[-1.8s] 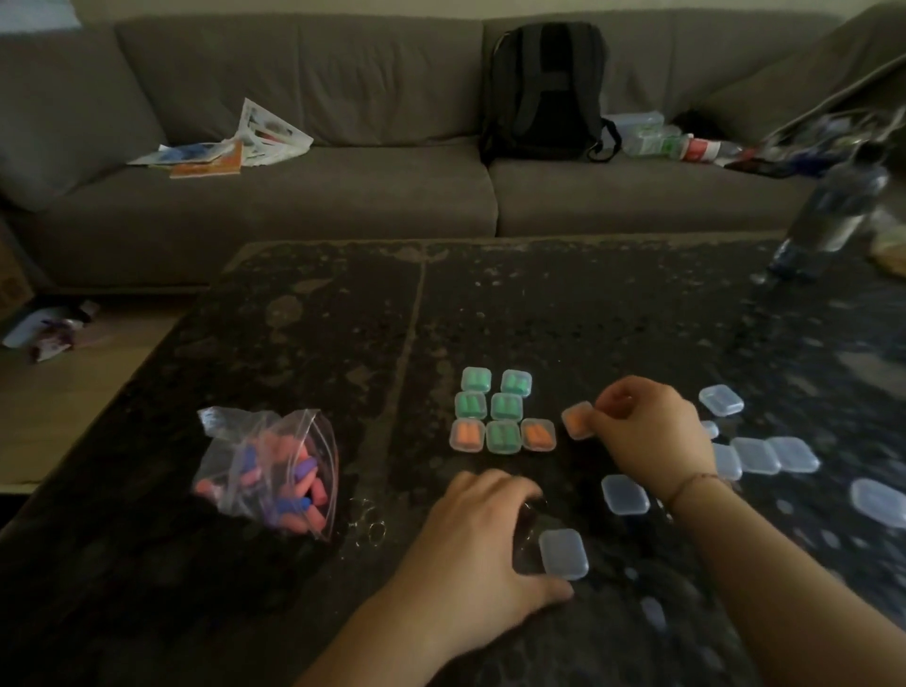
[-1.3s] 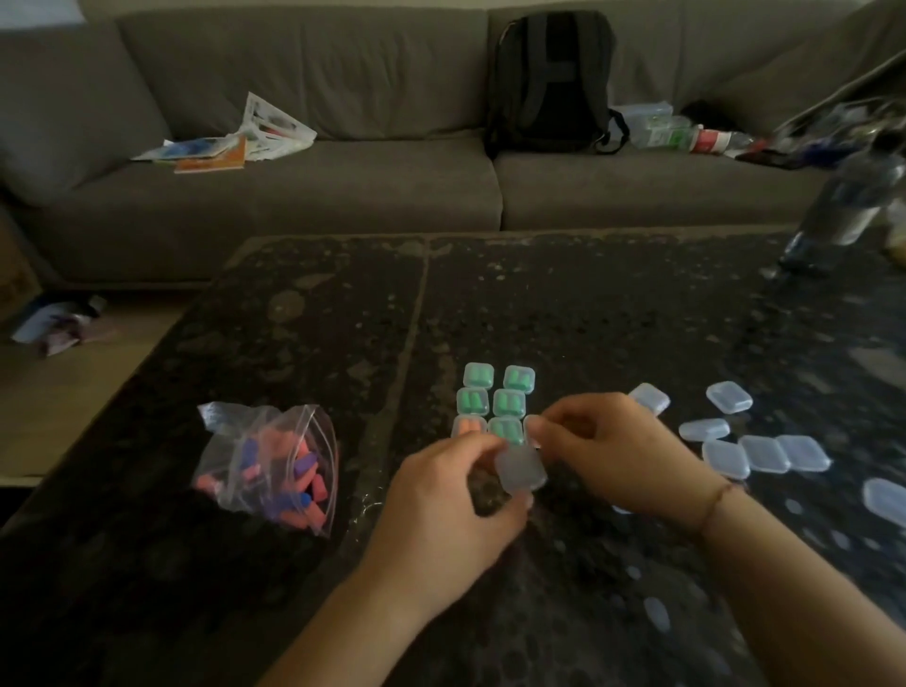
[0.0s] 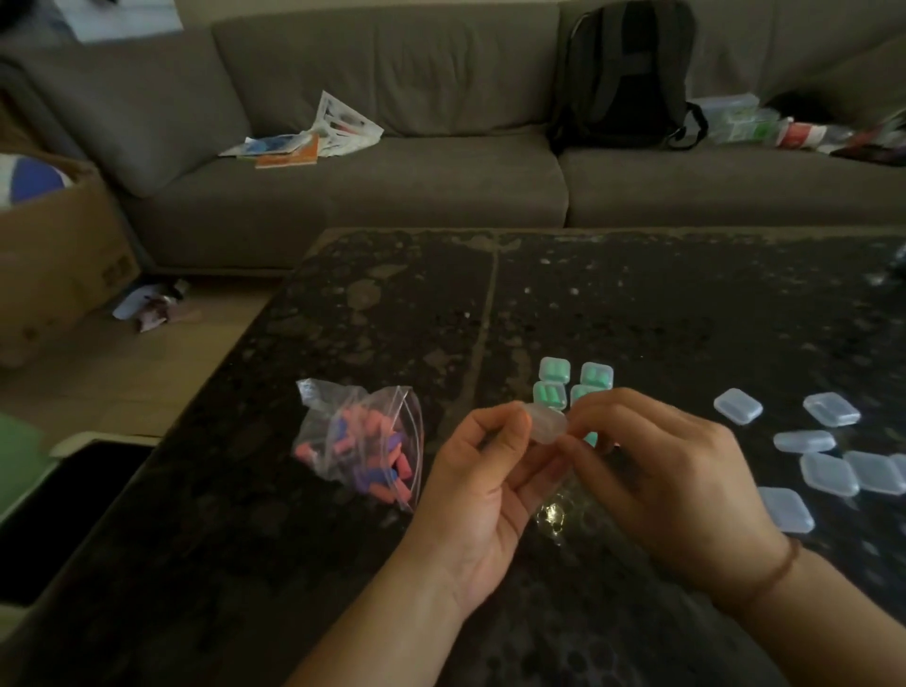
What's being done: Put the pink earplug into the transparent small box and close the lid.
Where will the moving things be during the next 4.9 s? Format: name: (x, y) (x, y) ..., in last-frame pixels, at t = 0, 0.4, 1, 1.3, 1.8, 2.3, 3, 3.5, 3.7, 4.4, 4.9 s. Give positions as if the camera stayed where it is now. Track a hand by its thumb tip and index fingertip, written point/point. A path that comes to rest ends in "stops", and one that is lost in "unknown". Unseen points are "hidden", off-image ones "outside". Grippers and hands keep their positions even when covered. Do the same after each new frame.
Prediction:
small clear plastic box: (544, 422) (557, 454) (231, 423) (239, 457) (254, 471) (265, 489) (212, 462) (210, 460) (220, 461) (227, 468) (221, 468)
pink foam earplug: hidden hidden hidden hidden (406, 464) (312, 485) (259, 460) (250, 458) (263, 457) (273, 463) (266, 460)
left hand: (528, 413)/(542, 405) (568, 480)/(569, 448) (239, 410)/(277, 394) (243, 433)/(286, 429) (264, 441)/(307, 441) (294, 445)/(344, 443) (218, 427)/(270, 427) (197, 425)/(258, 434) (213, 424)/(270, 434) (234, 428)/(281, 438) (225, 426)/(271, 435)
right hand: (566, 441)/(560, 427) (572, 427)/(563, 418) (427, 495)/(412, 474) (392, 466)/(395, 458) (407, 473)/(408, 460) (319, 500)/(319, 477) (398, 456)/(391, 433) (369, 453)/(380, 449) (346, 451)/(367, 450) (305, 454)/(326, 402) (388, 441)/(385, 431)

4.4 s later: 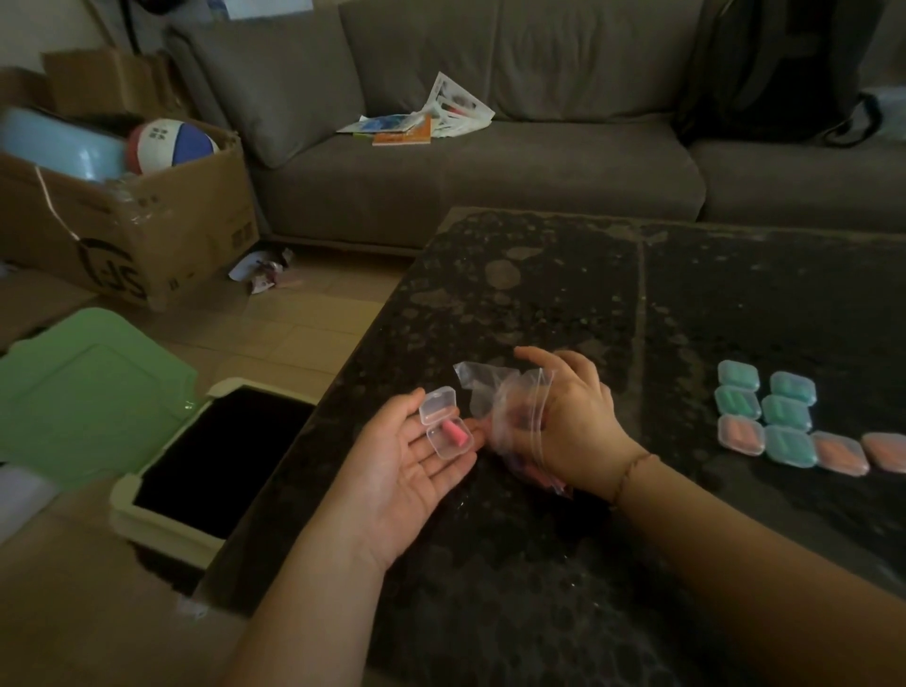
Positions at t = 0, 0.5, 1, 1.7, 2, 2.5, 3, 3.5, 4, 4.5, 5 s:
small clear plastic box: (446, 431) (445, 428) (658, 444) (739, 469) (749, 474) (808, 465) (844, 399) stops
small clear plastic box: outside outside outside outside outside outside outside outside (839, 441) (818, 429) (806, 435)
pink foam earplug: (454, 432) (451, 428) (657, 455) (738, 477) hidden hidden hidden hidden hidden hidden hidden
pink foam earplug: hidden (562, 427) (774, 486) (764, 477) hidden hidden hidden hidden hidden hidden hidden
left hand: (425, 391)/(458, 408) (420, 388)/(451, 403) (655, 387)/(677, 412) (775, 461)/(778, 444) (778, 499)/(749, 424) (862, 480)/(808, 399) (837, 452)/(817, 424) (781, 404)/(841, 458) (784, 386)/outside (783, 407)/(825, 405) (815, 432)/(835, 437)
right hand: (483, 428)/(496, 379) (580, 428)/(572, 417) (805, 485)/(795, 438) (824, 468)/(822, 448) (795, 469)/(784, 427) (827, 508)/(797, 422) (843, 393)/(855, 385) outside (871, 487)/(859, 428) (853, 461)/(842, 399) (833, 460)/(830, 449)

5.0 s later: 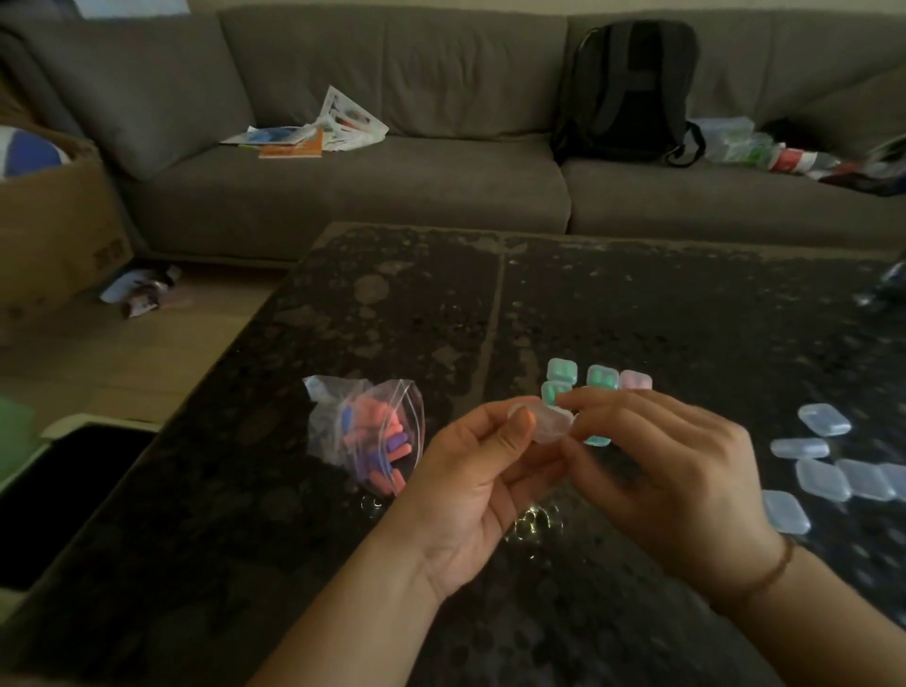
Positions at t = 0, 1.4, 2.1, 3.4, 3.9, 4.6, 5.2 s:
small clear plastic box: (545, 421) (292, 428) (305, 444) (305, 446) (336, 441) (516, 439) (523, 447)
pink foam earplug: hidden hidden (397, 445) (308, 454) (339, 448) (506, 446) (513, 456)
pink foam earplug: hidden hidden hidden hidden (443, 454) (566, 430) (529, 450)
left hand: (539, 419)/(566, 420) (297, 394)/(332, 395) (303, 401)/(349, 409) (308, 397)/(342, 408) (334, 391)/(372, 402) (513, 393)/(534, 406) (519, 396)/(556, 419)
right hand: (561, 440)/(568, 431) (395, 474)/(393, 467) (386, 452)/(398, 451) (387, 437)/(404, 438) (440, 461)/(445, 459) (562, 437)/(550, 404) (538, 456)/(520, 439)

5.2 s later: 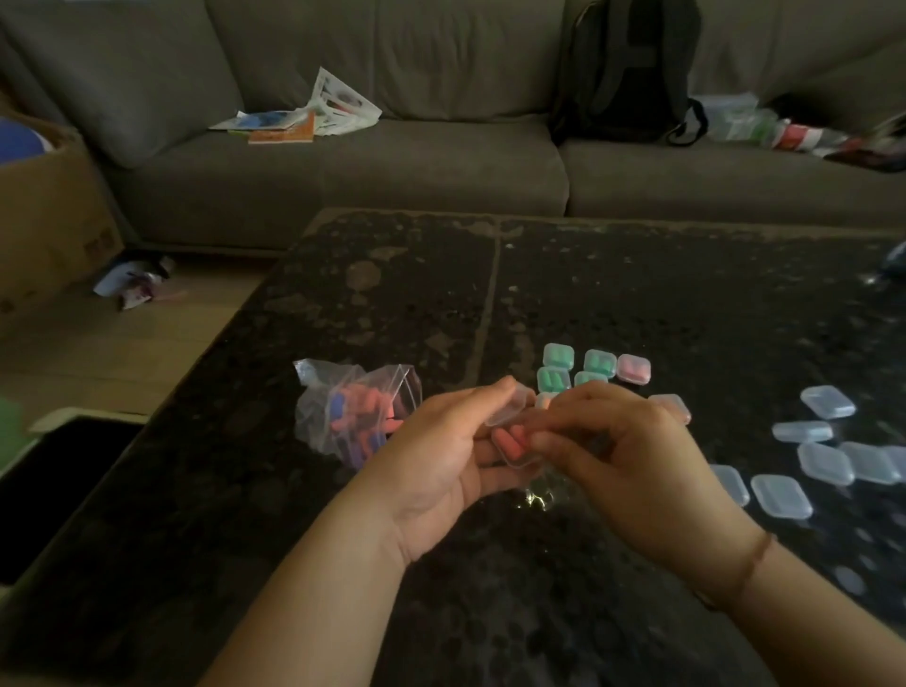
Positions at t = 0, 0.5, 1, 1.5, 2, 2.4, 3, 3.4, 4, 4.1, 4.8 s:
small clear plastic box: (515, 433) (525, 442) (703, 375) (705, 386) stops
small clear plastic box: (828, 401) (828, 401) (828, 401) (828, 401) (838, 395) (618, 409) (580, 411) (551, 460) (265, 428) (263, 427) (305, 442)
left hand: (511, 381)/(550, 404) (545, 452)/(530, 364) (592, 418)/(588, 389) (565, 413)/(590, 418) (582, 400)/(603, 437) (577, 372)/(659, 413) (562, 402)/(604, 395) (540, 449)/(587, 434) (266, 390)/(321, 395) (255, 388)/(304, 394) (304, 396)/(362, 394)
right hand: (531, 442)/(511, 426) (541, 476)/(513, 404) (700, 375)/(709, 361) (847, 380)/(820, 346) (819, 389)/(812, 369) (620, 426)/(592, 373) (586, 423)/(593, 420) (558, 412)/(559, 402) (382, 425)/(379, 432) (374, 425)/(388, 437) (335, 441)/(316, 434)

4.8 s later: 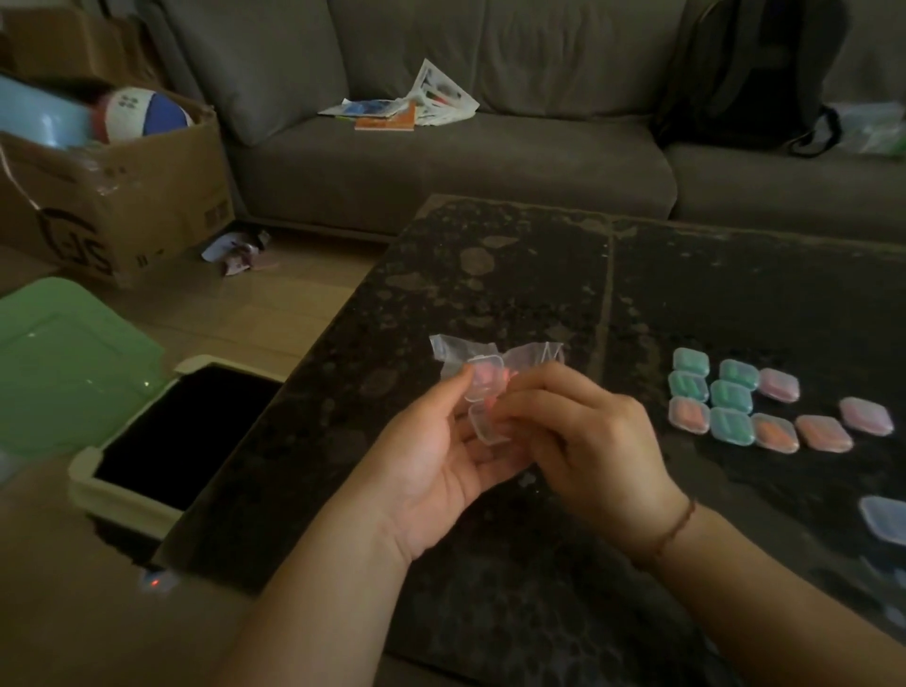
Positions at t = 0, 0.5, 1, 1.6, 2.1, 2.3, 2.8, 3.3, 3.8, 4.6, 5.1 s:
small clear plastic box: (490, 408) (477, 403) (467, 403) (447, 398) (528, 423) (611, 455) (668, 489) (639, 470) (632, 460) (629, 439) (627, 446)
pink foam earplug: (491, 407) (480, 410) (463, 420) (444, 410) (517, 431) (610, 473) (646, 499) (625, 485) (614, 461) (618, 445) (615, 450)
pink foam earplug: hidden hidden hidden hidden (595, 436) (631, 470) (641, 481) (651, 492) (651, 460) (655, 433) (633, 448)
left hand: (483, 365)/(523, 372) (459, 349)/(507, 367) (475, 383)/(500, 377) (451, 363)/(484, 370) (529, 369)/(552, 391) (606, 384)/(641, 418) (661, 411)/(708, 453) (636, 403)/(675, 436) (641, 442)/(673, 430) (630, 397)/(662, 414) (639, 427)/(662, 414)
right hand: (508, 412)/(485, 404) (575, 383)/(563, 362) (510, 443)/(525, 450) (481, 437)/(493, 451) (619, 441)/(606, 417) (660, 454)/(634, 429) (687, 461)/(641, 440) (676, 468)/(638, 451) (672, 462)/(663, 425) (678, 454)/(666, 424) (679, 449)/(663, 429)

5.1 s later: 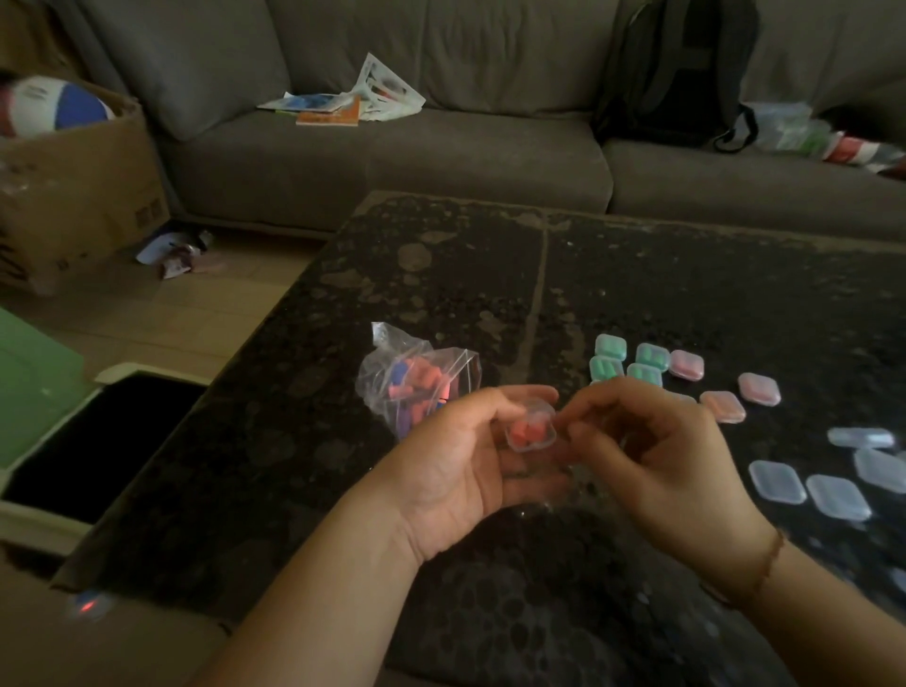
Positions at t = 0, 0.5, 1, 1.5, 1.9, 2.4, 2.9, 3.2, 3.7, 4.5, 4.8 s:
small clear plastic box: (529, 428) (530, 437) (641, 413) (778, 443) stops
small clear plastic box: (777, 482) (777, 482) (777, 482) (777, 482) (778, 476) (718, 382) (517, 373) (464, 381) (429, 406) (352, 367) (373, 374)
left hand: (534, 408)/(565, 396) (551, 440)/(530, 360) (651, 402)/(639, 371) (790, 498)/(772, 417) (785, 492)/(775, 411) (716, 413)/(690, 348) (499, 352)/(523, 354) (449, 363)/(473, 359) (416, 383)/(449, 382) (332, 351)/(366, 352) (352, 357)/(396, 358)
right hand: (572, 427)/(558, 409) (550, 449)/(534, 408) (649, 412)/(657, 392) (781, 438)/(796, 436) (807, 459)/(802, 449) (724, 411)/(728, 373) (540, 385)/(542, 371) (479, 399)/(484, 382) (461, 393)/(452, 374) (398, 404)/(423, 408) (450, 386)/(437, 397)

